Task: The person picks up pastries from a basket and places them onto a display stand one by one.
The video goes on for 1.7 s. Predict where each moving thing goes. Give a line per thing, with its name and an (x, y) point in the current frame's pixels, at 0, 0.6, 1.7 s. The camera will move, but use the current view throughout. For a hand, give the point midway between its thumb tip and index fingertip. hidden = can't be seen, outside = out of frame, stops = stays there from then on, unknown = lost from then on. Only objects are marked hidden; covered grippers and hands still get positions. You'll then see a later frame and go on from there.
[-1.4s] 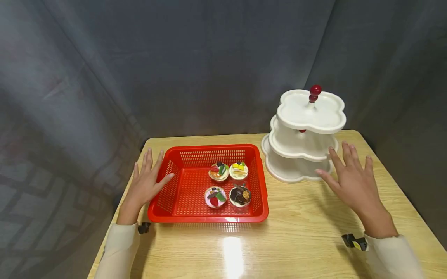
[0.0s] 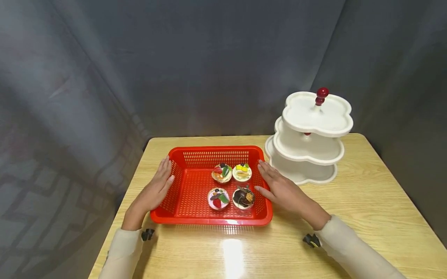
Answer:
right hand: (261, 178) (260, 178) (245, 174)

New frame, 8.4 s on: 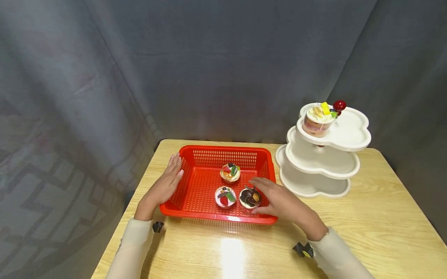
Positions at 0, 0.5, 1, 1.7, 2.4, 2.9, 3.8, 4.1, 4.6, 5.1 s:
chocolate-topped cake cup: (250, 198) (250, 198) (249, 198) (248, 198) (248, 192) (249, 188) (269, 176) (281, 170) (307, 157) (328, 148)
right hand: (254, 198) (254, 203) (256, 204) (252, 201) (252, 195) (254, 192) (273, 179) (288, 172) (314, 160) (337, 149)

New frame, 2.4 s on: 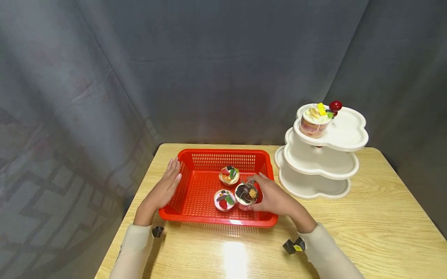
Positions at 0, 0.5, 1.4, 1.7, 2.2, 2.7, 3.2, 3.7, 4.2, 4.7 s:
chocolate-topped cake cup: (247, 195) (247, 191) (266, 178) (278, 172) (303, 159) (323, 149) (344, 136) (354, 128) stops
right hand: (251, 197) (252, 194) (271, 181) (285, 174) (311, 161) (333, 149) (357, 136) (367, 129) (366, 124) (364, 122)

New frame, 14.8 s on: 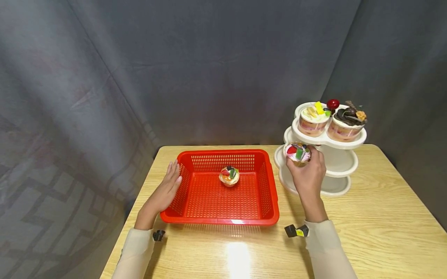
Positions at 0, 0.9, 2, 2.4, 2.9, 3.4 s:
right hand: (302, 153) (304, 152) (308, 163) (280, 157) (256, 148) (240, 142)

